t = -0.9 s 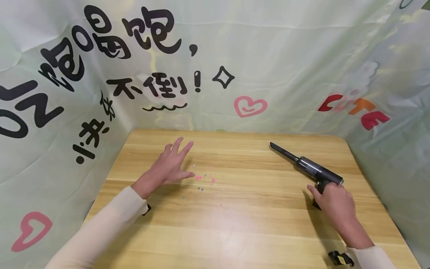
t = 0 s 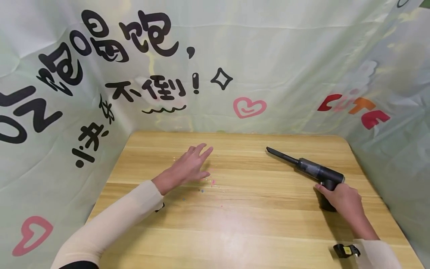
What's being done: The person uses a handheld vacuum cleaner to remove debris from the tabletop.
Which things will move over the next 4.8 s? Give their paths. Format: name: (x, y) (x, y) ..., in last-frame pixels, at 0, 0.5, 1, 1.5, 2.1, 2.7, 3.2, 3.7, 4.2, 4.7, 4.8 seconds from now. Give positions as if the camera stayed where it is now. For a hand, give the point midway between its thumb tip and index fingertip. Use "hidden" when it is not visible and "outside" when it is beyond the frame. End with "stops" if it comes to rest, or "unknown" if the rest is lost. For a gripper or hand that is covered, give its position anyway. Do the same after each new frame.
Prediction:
black handheld vacuum cleaner: (313, 170) (311, 169) (307, 168) (301, 166) (296, 166) (290, 166) (284, 166) (280, 166) (278, 167) (278, 170) (277, 170)
left hand: (215, 161) (223, 162) (230, 161) (236, 158) (242, 158) (248, 163) (249, 167) (248, 171) (248, 177) (249, 182) (249, 183)
right hand: (330, 194) (331, 194) (327, 189) (322, 187) (318, 185) (312, 184) (307, 183) stops

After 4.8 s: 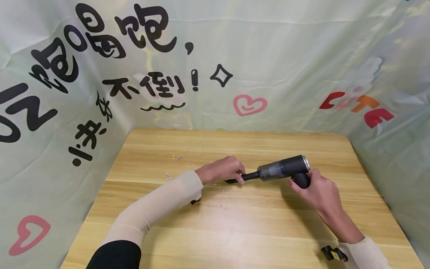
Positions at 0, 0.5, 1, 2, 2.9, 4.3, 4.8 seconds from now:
black handheld vacuum cleaner: (277, 170) (275, 171) (276, 172) (275, 174) (268, 175) (269, 181) (272, 175)
left hand: (248, 182) (247, 185) (247, 185) (246, 187) (239, 190) (240, 199) (242, 188)
right hand: (305, 182) (305, 183) (306, 184) (305, 188) (296, 187) (299, 189) (301, 188)

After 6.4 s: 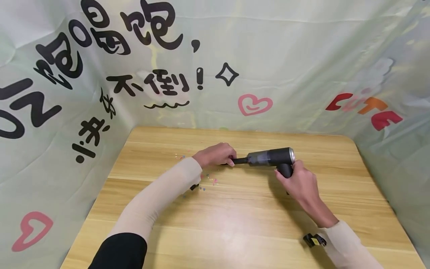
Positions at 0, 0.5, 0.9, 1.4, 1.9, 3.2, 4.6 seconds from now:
black handheld vacuum cleaner: (265, 158) (260, 155) (256, 154) (258, 152) (259, 154) (260, 161) (253, 155)
left hand: (238, 165) (234, 164) (231, 166) (232, 167) (233, 171) (233, 180) (227, 167)
right hand: (289, 173) (283, 168) (282, 165) (285, 161) (286, 163) (287, 169) (279, 166)

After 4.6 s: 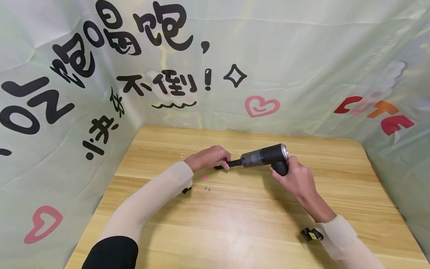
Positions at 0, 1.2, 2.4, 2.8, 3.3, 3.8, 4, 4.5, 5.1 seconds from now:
black handheld vacuum cleaner: (259, 157) (257, 136) (245, 130) (242, 129) (244, 126) (241, 125) (242, 126) (233, 131) (225, 135)
left hand: (232, 168) (236, 150) (225, 143) (223, 141) (225, 138) (224, 137) (224, 138) (214, 144) (205, 150)
right hand: (285, 169) (284, 142) (267, 136) (263, 136) (266, 132) (264, 131) (264, 131) (256, 135) (247, 140)

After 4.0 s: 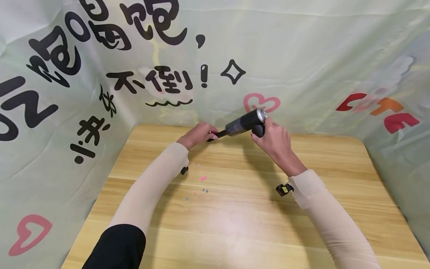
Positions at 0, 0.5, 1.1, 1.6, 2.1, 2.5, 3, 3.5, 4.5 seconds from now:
black handheld vacuum cleaner: (241, 125) (232, 130) (223, 134) (220, 137) (214, 136) (217, 136) (224, 136) (230, 132) (238, 137)
left hand: (222, 137) (211, 143) (202, 150) (198, 153) (194, 152) (198, 155) (204, 156) (212, 151) (216, 156)
right hand: (264, 130) (255, 134) (246, 139) (242, 143) (237, 141) (241, 139) (248, 139) (256, 134) (264, 142)

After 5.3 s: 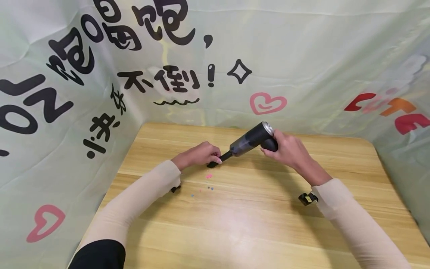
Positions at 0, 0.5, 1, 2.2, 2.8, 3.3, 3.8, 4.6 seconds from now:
black handheld vacuum cleaner: (247, 143) (246, 147) (249, 151) (253, 158) (252, 165) (254, 166) (251, 171) (240, 163)
left hand: (224, 162) (223, 167) (224, 171) (227, 180) (225, 184) (227, 187) (223, 189) (214, 182)
right hand: (274, 147) (275, 152) (277, 155) (282, 165) (281, 171) (284, 173) (282, 178) (268, 171)

